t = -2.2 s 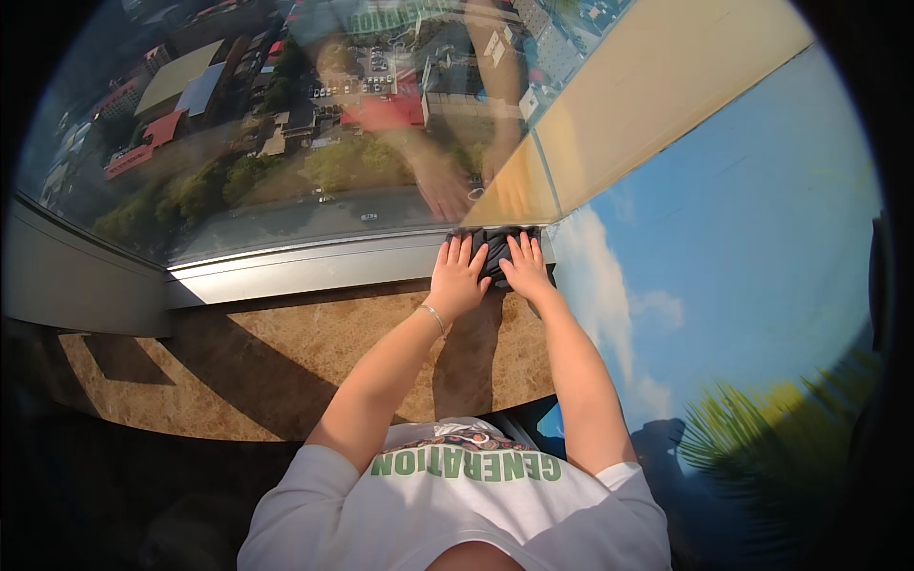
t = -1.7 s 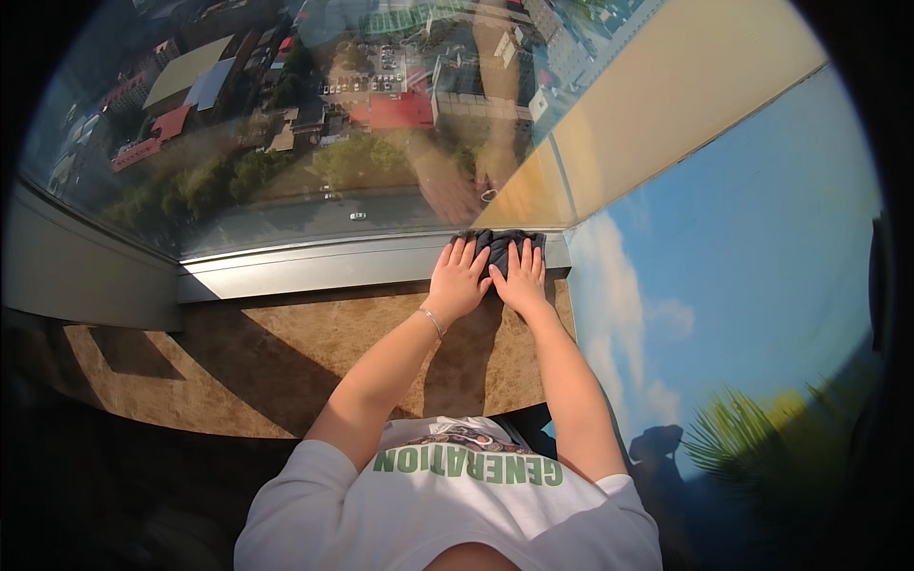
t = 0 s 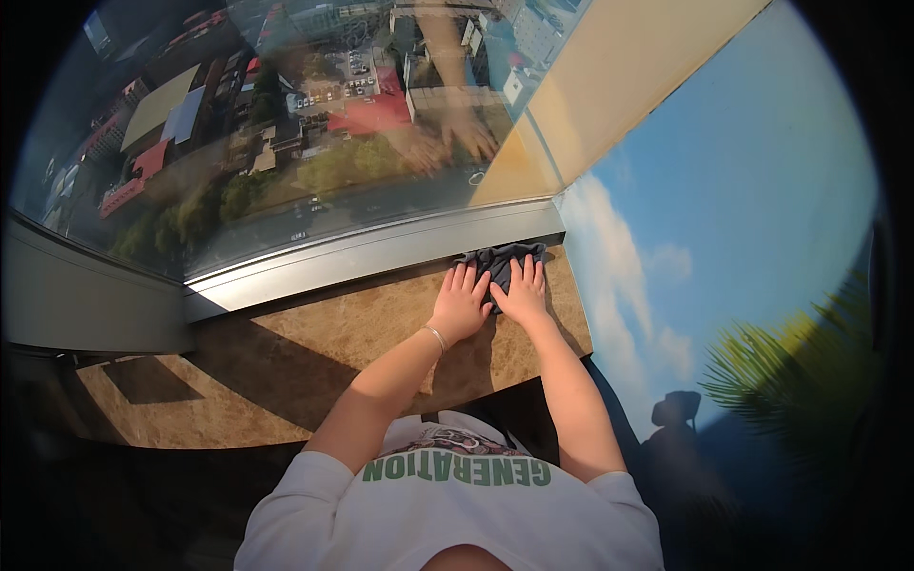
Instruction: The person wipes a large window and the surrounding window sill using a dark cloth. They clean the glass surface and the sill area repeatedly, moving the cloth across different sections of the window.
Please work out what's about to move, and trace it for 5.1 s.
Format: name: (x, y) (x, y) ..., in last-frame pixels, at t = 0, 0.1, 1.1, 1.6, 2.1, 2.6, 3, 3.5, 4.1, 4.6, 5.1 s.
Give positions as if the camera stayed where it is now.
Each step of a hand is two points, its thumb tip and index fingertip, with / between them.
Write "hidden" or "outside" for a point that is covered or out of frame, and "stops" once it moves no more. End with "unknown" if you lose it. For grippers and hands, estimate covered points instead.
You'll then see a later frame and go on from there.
dark gray cloth: (498, 270) (492, 272) (510, 268) (529, 312) (429, 361) (538, 352) (538, 299) (436, 295) (345, 318) (282, 344) (246, 282)
right hand: (496, 287)/(519, 260) (482, 290)/(506, 262) (510, 280)/(524, 254) (525, 319)/(546, 296) (430, 374)/(448, 349) (531, 358)/(556, 342) (534, 306)/(555, 284) (445, 303)/(454, 272) (358, 328)/(363, 306) (298, 353)/(291, 345) (269, 308)/(260, 283)

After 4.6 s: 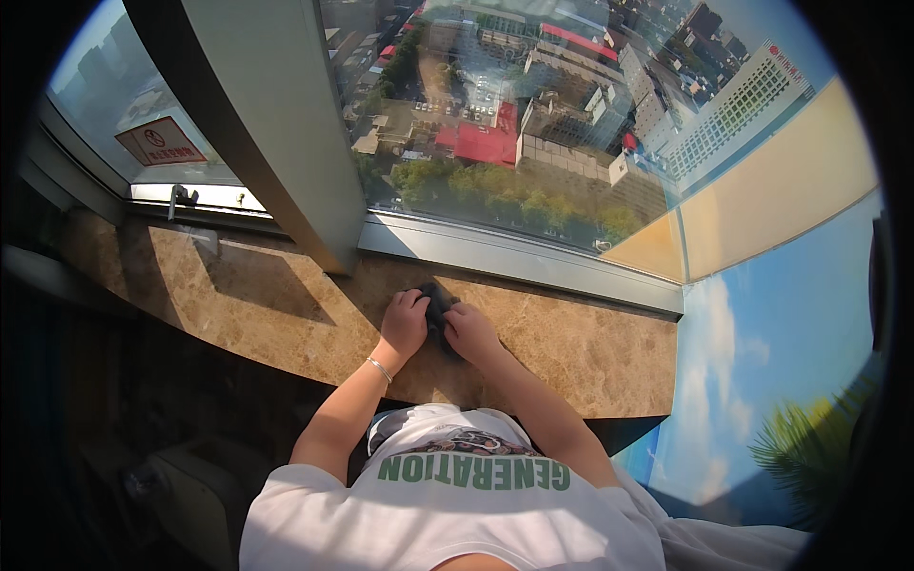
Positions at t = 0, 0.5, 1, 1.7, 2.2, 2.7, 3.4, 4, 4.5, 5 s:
dark gray cloth: (436, 311) (418, 242) (413, 232) (439, 69) (423, 185) (428, 92) outside outside outside outside
left hand: (417, 312)/(425, 294) (408, 251)/(385, 230) (421, 238)/(390, 214) (430, 114)/(385, 85) (430, 204)/(408, 195) (424, 119)/(390, 100) (442, 12)/outside outside outside (637, 2)/outside
right hand: (447, 326)/(444, 316) (433, 275)/(435, 249) (427, 254)/(424, 223) (434, 86)/(466, 30) (421, 195)/(412, 168) (413, 111)/(425, 65) outside outside unknown

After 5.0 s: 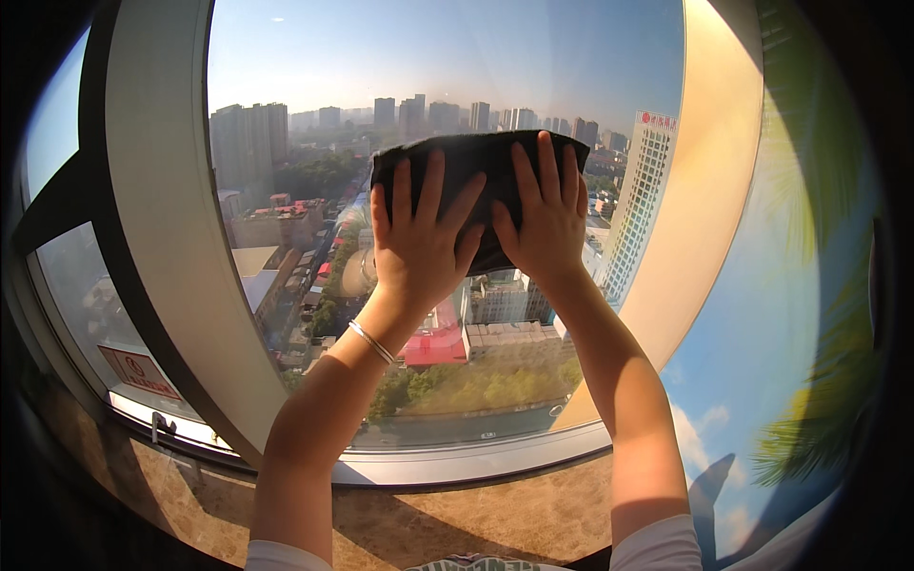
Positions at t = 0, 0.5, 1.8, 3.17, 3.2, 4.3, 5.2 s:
dark gray cloth: (480, 193) (552, 268) (695, 221) (533, 367) (526, 375) (429, 354) (338, 299)
left hand: (476, 232)/(480, 185) (541, 299)/(557, 261) (691, 246)/(699, 216) (517, 390)/(526, 369) (511, 396)/(518, 374) (427, 381)/(413, 347) (347, 310)/(307, 280)
right hand: (498, 206)/(515, 154) (562, 270)/(588, 228) (693, 227)/(715, 202) (523, 383)/(540, 356) (517, 389)/(534, 361) (429, 379)/(429, 343) (354, 319)/(343, 288)

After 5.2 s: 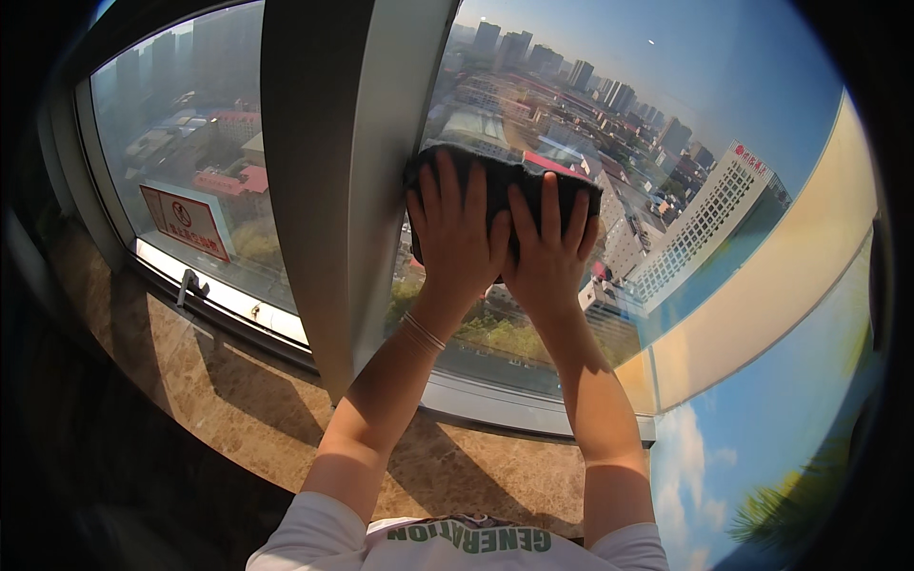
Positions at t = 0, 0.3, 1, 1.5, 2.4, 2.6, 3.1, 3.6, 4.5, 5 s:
dark gray cloth: (500, 204) (520, 155) (366, 213) (397, 21) (365, 376) (365, 391) (409, 402) (533, 433) (585, 430) (619, 433)
left hand: (503, 219)/(473, 170) (516, 167)/(488, 110) (400, 265)/(384, 201) (418, 73)/outside (371, 404)/(352, 383) (372, 418)/(350, 396) (418, 436)/(398, 406) (514, 455)/(520, 427) (567, 456)/(581, 427) (602, 451)/(611, 426)
right hand: (506, 230)/(512, 194) (524, 184)/(536, 142) (372, 253)/(394, 189) (409, 29)/outside (365, 387)/(378, 345) (365, 399)/(377, 363) (412, 420)/(432, 391) (529, 436)/(556, 425) (579, 437)/(591, 426) (612, 430)/(626, 426)

